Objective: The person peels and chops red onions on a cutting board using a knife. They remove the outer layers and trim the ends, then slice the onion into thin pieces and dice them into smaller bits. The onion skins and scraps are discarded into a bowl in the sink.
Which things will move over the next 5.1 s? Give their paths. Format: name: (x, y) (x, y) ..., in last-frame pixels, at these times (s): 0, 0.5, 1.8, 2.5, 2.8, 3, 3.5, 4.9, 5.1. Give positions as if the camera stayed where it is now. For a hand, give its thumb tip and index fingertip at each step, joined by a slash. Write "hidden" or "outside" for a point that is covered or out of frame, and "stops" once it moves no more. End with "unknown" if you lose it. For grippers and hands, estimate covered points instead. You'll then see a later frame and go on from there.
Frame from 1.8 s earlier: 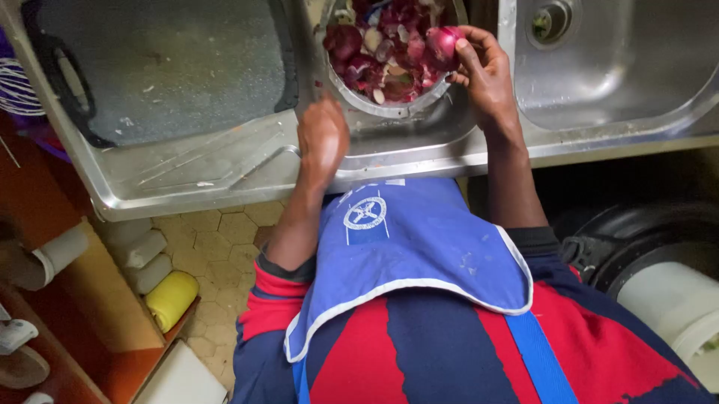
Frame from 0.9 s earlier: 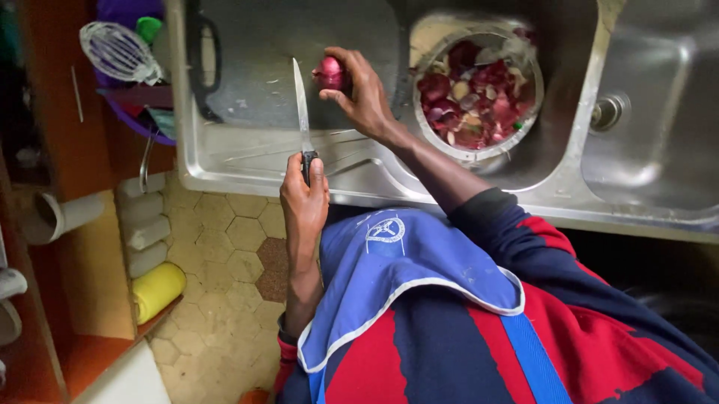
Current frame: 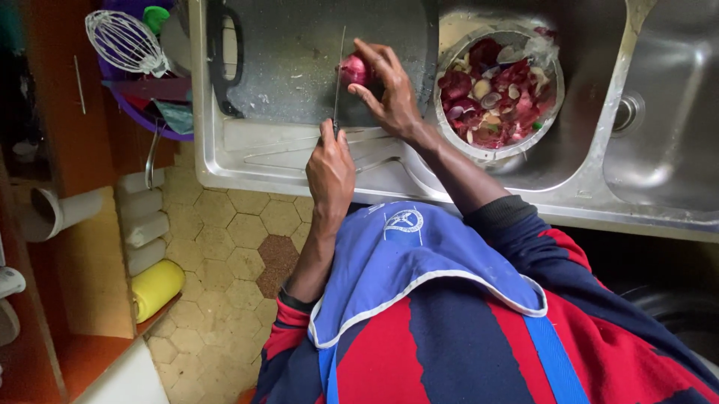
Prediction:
black-handled kitchen knife: (338, 92) (331, 93) (338, 72) (338, 68) (338, 70) (352, 74) (363, 81) (368, 61) (368, 59)
red onion: (356, 71) (348, 63) (366, 56) (394, 52) (389, 62) (379, 60) (380, 57) (407, 57) (404, 62)
left hand: (342, 134)/(332, 124) (341, 133)/(332, 135) (345, 102)/(338, 111) (345, 100)/(339, 109) (345, 101)/(339, 110) (358, 111)/(351, 119) (366, 120)/(359, 129) (368, 95)/(359, 100) (367, 94)/(359, 99)
right hand: (348, 84)/(357, 40) (338, 76)/(348, 39) (374, 64)/(381, 43) (396, 46)/(400, 16) (386, 71)/(393, 41) (372, 70)/(383, 34) (374, 67)/(385, 33) (417, 66)/(439, 23) (387, 85)/(401, 37)

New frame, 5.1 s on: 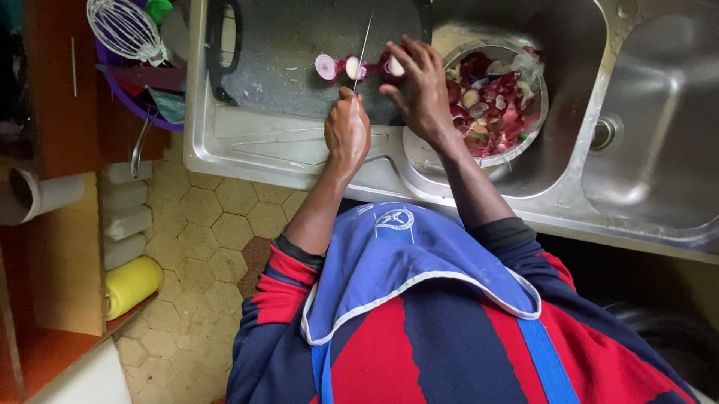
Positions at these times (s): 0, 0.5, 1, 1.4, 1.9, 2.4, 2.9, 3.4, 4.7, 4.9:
black-handled kitchen knife: (361, 63) (358, 65) (318, 92) (385, 97) (427, 70) (449, 74) (500, 64) (521, 95) (506, 77) (508, 77)
red onion: (393, 66) (452, 55) (517, 101) (527, 96) (480, 97) (482, 102) (524, 107) (522, 104) (497, 103) (499, 105)
left hand: (358, 96)/(350, 101) (356, 98)/(351, 101) (326, 121)/(326, 133) (381, 128)/(367, 133) (446, 113)/(433, 109) (459, 112)/(453, 112) (490, 103)/(493, 67) (506, 119)/(499, 119) (496, 100)/(464, 128) (499, 96)/(470, 127)
right hand: (376, 87)/(392, 42) (447, 65)/(465, 39) (519, 110)/(532, 92) (534, 105)/(545, 88) (500, 106)/(468, 89) (503, 112)/(471, 90) (543, 120)/(511, 96) (540, 118)/(514, 88) (506, 119)/(499, 89) (504, 122)/(501, 88)

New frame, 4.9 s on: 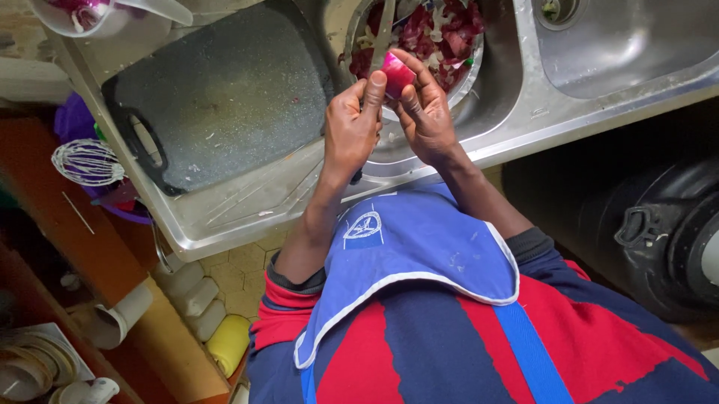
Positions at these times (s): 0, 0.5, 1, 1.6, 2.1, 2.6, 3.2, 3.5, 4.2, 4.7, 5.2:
black-handled kitchen knife: (380, 52) (374, 49) (407, 55) (404, 45) (431, 41) (422, 67) (420, 62) (430, 68) (457, 61) (412, 29) (351, 65)
red onion: (397, 74) (395, 77) (410, 80) (434, 75) (452, 74) (434, 84) (427, 89) (426, 91) (440, 77) (433, 83) (430, 61)
left hand: (380, 77)/(377, 116) (375, 84)/(362, 112) (401, 95)/(387, 113) (408, 71)/(399, 96) (441, 72)/(418, 73) (428, 100)/(402, 110) (410, 93)/(388, 120) (417, 100)/(405, 119) (446, 87)/(425, 117) (430, 36)/(408, 61) (374, 82)/(363, 71)
right hand: (406, 92)/(394, 52) (384, 96)/(395, 56) (391, 89)/(412, 57) (416, 88)/(440, 57) (425, 86)/(456, 54) (438, 84)/(432, 63) (408, 94)/(425, 66) (410, 93)/(425, 77) (438, 88)/(448, 75) (437, 96)/(445, 71) (428, 81)/(446, 61)

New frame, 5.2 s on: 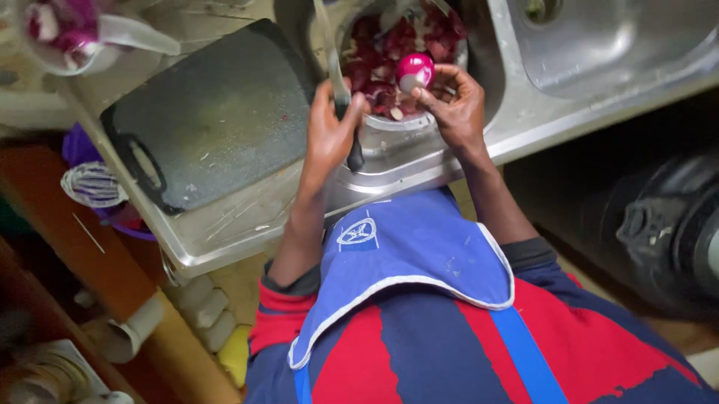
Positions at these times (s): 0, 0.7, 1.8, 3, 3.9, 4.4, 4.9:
black-handled kitchen knife: (337, 81) (214, 199) (253, 158) (249, 174) (237, 192) (228, 197) (220, 201)
red onion: (415, 72) (218, 137) (221, 147) (224, 128) hidden hidden hidden
left hand: (360, 96)/(349, 86) (247, 210)/(253, 206) (272, 176)/(271, 187) (265, 200)/(272, 203) (251, 211)/(263, 219) (243, 215)/(258, 223) (235, 221)/(251, 224)
right hand: (414, 91)/(430, 71) (234, 149)/(219, 130) (231, 156)/(226, 129) (230, 143)/(220, 107) unknown

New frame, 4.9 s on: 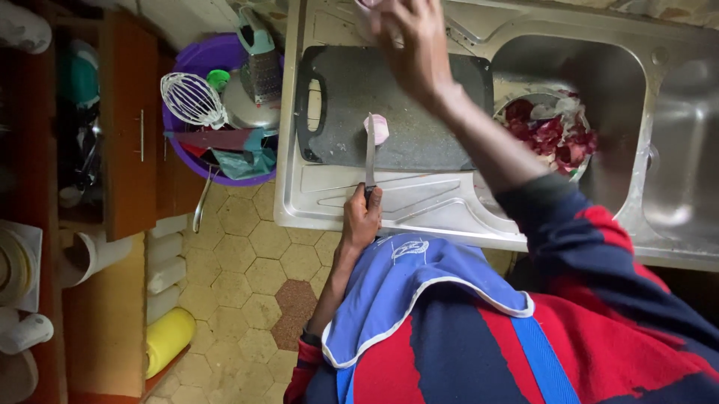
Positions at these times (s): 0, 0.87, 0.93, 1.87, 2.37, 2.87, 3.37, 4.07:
black-handled kitchen knife: (370, 166) (346, 165) (346, 164) (344, 163) (347, 167) (394, 166) (396, 184) (387, 186)
red onion half: (376, 129) (392, 52) (397, 6) outside outside outside hidden hidden
left hand: (379, 189)/(376, 201) (362, 186)/(368, 195) (362, 187)/(369, 194) (362, 185)/(366, 194) (361, 184)/(368, 190) (406, 184)/(409, 190) (414, 197)/(417, 203) (406, 203)/(409, 211)
right hand: (381, 34)/(380, 22) (395, 48)/(393, 42) (402, 5)/outside unknown

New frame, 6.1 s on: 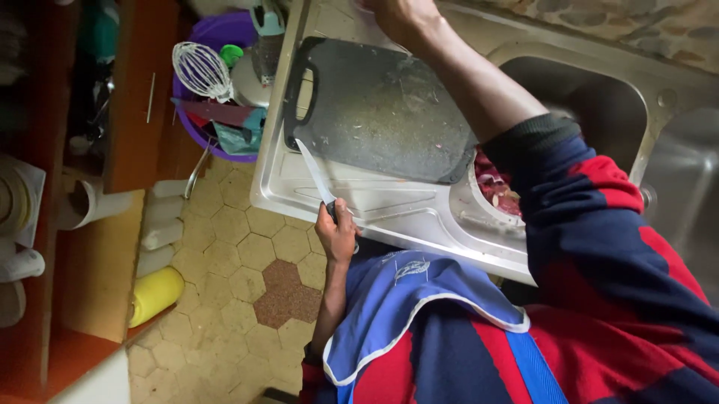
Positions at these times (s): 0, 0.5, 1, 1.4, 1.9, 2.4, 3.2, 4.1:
black-handled kitchen knife: (321, 187) (320, 185) (348, 169) (394, 171) (382, 181) (385, 176) (382, 171) (378, 173)
unpeeled red onion: hidden hidden hidden hidden (525, 148) (550, 160) (437, 137) (432, 121)
left hand: (340, 200)/(347, 214) (337, 199)/(345, 207) (364, 184)/(368, 192) (408, 191)/(404, 203) (401, 200)/(399, 208) (403, 196)/(401, 206) (394, 196)/(390, 209) (390, 203)/(391, 196)

